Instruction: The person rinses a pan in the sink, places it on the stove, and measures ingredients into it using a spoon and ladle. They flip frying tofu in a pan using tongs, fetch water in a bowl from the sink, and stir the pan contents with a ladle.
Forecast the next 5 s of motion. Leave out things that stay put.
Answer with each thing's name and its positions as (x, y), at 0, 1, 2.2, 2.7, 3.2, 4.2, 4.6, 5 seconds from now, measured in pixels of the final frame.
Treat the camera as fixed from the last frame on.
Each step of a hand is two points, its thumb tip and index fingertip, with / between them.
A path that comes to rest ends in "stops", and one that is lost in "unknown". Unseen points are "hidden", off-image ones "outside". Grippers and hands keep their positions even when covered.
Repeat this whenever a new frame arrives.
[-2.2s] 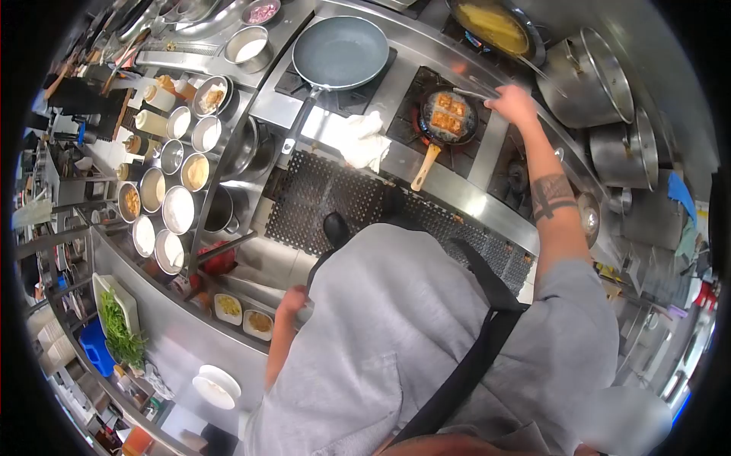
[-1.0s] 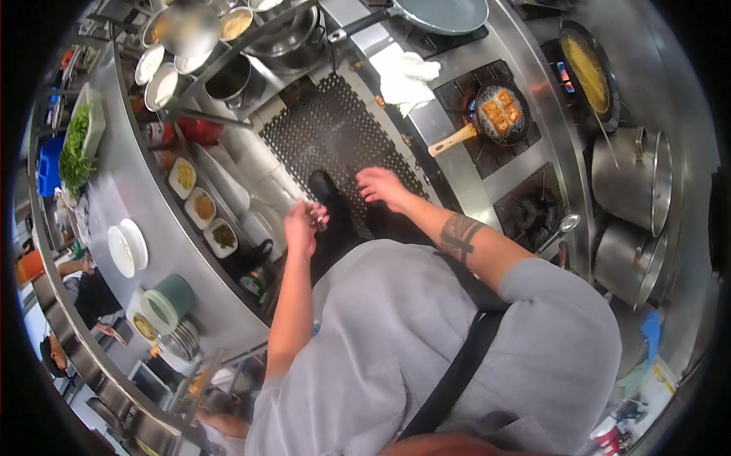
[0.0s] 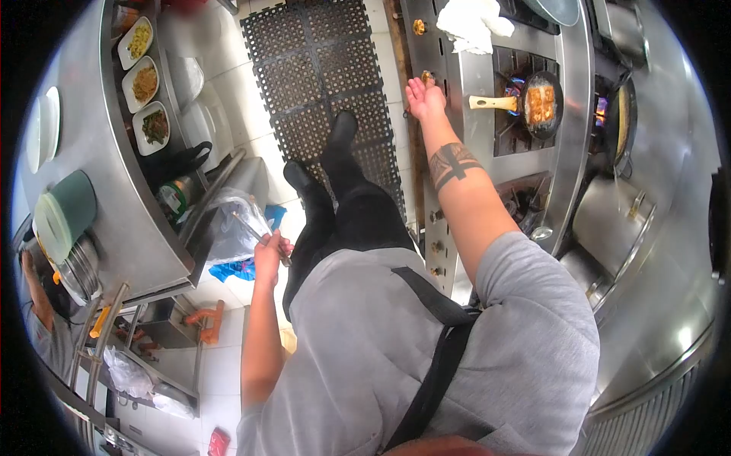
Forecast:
metal tongs: (258, 235) (147, 392) hidden hidden hidden hidden hidden hidden
long steel ladle with wooden handle: (517, 279) (517, 279) (517, 279) (501, 314) (482, 333) (484, 341) (487, 334) (475, 333)
brass stove knob: (427, 79) hidden hidden (407, 66) stops
brass stove knob: hidden hidden hidden (449, 317) (448, 261) hidden hidden (437, 279)
left hand: (277, 231)/(282, 238) (169, 386)/(157, 393) (224, 329)/(213, 318) (346, 304)/(343, 294) (438, 253)/(436, 242) (462, 330)/(454, 329) (419, 325)/(411, 319) (366, 314)/(363, 308)
right hand: (432, 80)/(422, 79) (363, 157)/(367, 159) (518, 279)/(514, 269) (507, 322)/(506, 316) (456, 359)/(461, 355) (458, 370)/(460, 366) (455, 367)/(468, 363) (452, 358)/(456, 352)

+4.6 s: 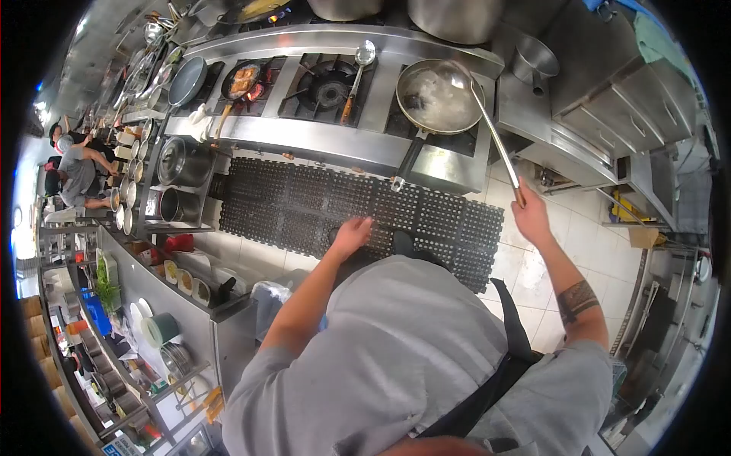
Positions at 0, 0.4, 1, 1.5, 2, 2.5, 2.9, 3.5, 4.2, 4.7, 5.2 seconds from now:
long steel ladle with wooden handle: (491, 131) (460, 149) (469, 136) (450, 134) (435, 123) stops
deep steel bowl of white liquid: hidden hidden hidden hidden (156, 99) (156, 99) (156, 99) (153, 98) (209, 91) (434, 214) (579, 263)
left hand: (370, 220)/(370, 226) (323, 262)/(325, 262) (218, 413)/(232, 407) (282, 253)/(284, 244) (183, 237)/(184, 232) (158, 206)/(162, 202) (138, 138)/(140, 135) (152, 106)/(154, 106) (193, 109)/(196, 106) (405, 194)/(410, 194) (565, 249)/(566, 247)
right hand: (515, 202)/(519, 176) (461, 198)/(462, 187) (468, 194)/(468, 186) (456, 177)/(457, 177) (245, 133)/(244, 121) (200, 162)/(203, 161) (192, 143)/(194, 143) (190, 209)/(195, 212) (282, 274)/(285, 272) (324, 340)/(322, 342) (422, 349)/(416, 349)

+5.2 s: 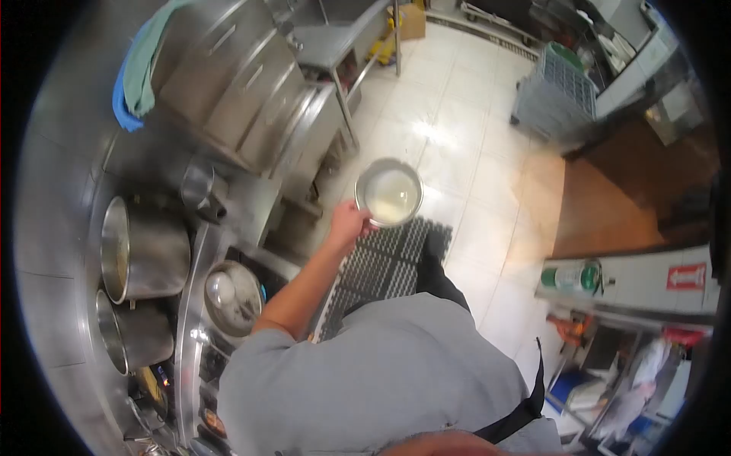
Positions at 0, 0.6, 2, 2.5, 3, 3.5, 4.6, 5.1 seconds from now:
deep steel bowl of white liquid: (388, 193) (374, 84) (324, 19) (324, 11) (332, 5) (416, 102) (479, 341) (418, 444)
left hand: (369, 214)/(368, 212) (368, 101)/(366, 101) (329, 21)/(328, 23) (329, 14)/(328, 16) (344, 9)/(342, 11) (435, 95)/(432, 101) (492, 324)/(492, 326) (434, 435)/(432, 435)
right hand: (475, 340)/(474, 345) (511, 112)/(508, 114) (302, 11)/(297, 9) outside/(290, 1) (342, 1)/(345, 1) (378, 51)/(378, 52) (617, 278)/(607, 278) outside

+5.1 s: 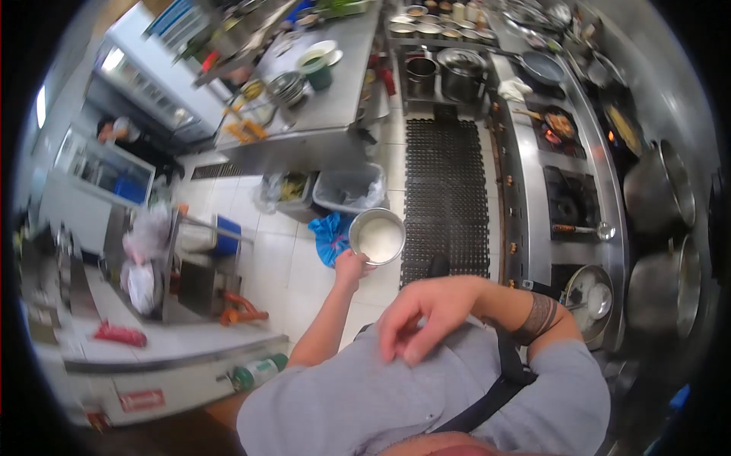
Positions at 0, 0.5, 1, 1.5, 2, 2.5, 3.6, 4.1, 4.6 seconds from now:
deep steel bowl of white liquid: (377, 236) (409, 146) (447, 48) (493, 24) (517, 44) stops
left hand: (367, 259)/(366, 253) (397, 167)/(396, 163) (435, 58)/(436, 57) (486, 28)/(485, 29) (513, 45)/(514, 48) outside outside (474, 7)/(474, 2) (461, 6)/(470, 3)
right hand: (413, 362)/(396, 361) (479, 181)/(479, 184) (497, 206)/(492, 209) (496, 144)/(493, 148) (424, 122)/(418, 123) (417, 123)/(412, 123) (474, 174)/(475, 182) (497, 138)/(497, 147) (468, 127)/(468, 136)

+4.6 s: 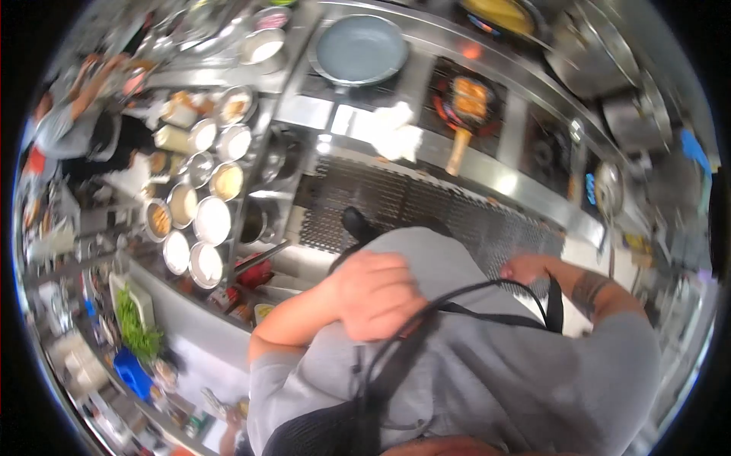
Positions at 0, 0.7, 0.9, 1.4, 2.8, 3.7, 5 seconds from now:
left hand: (411, 315)/(422, 295) (427, 270)/(420, 255) (397, 292)/(394, 289) (402, 337)/(400, 337) (416, 333)/(414, 334) (415, 245)/(413, 247) (479, 260)/(477, 262)
right hand: (508, 285)/(506, 282) (479, 205)/(478, 206) (480, 202)/(479, 203) (484, 218)/(485, 219) (517, 258)/(519, 259) (616, 240)/(622, 237) (615, 278)/(619, 270)

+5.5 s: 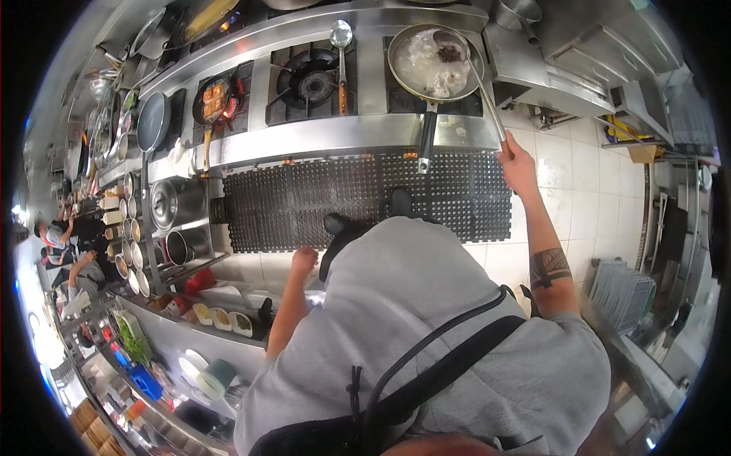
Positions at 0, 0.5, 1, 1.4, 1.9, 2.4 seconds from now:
long steel ladle with wooden handle: (485, 100) (475, 111) (490, 101) (486, 102) (465, 114) (458, 111)
left hand: (315, 252)/(317, 255) (324, 265)/(324, 266) (314, 244)/(316, 245) stops
right hand: (502, 155)/(508, 131) (491, 158)/(487, 144) (504, 161)/(511, 132) (499, 158)/(505, 132) (486, 143)/(484, 139) (483, 144)/(483, 140)

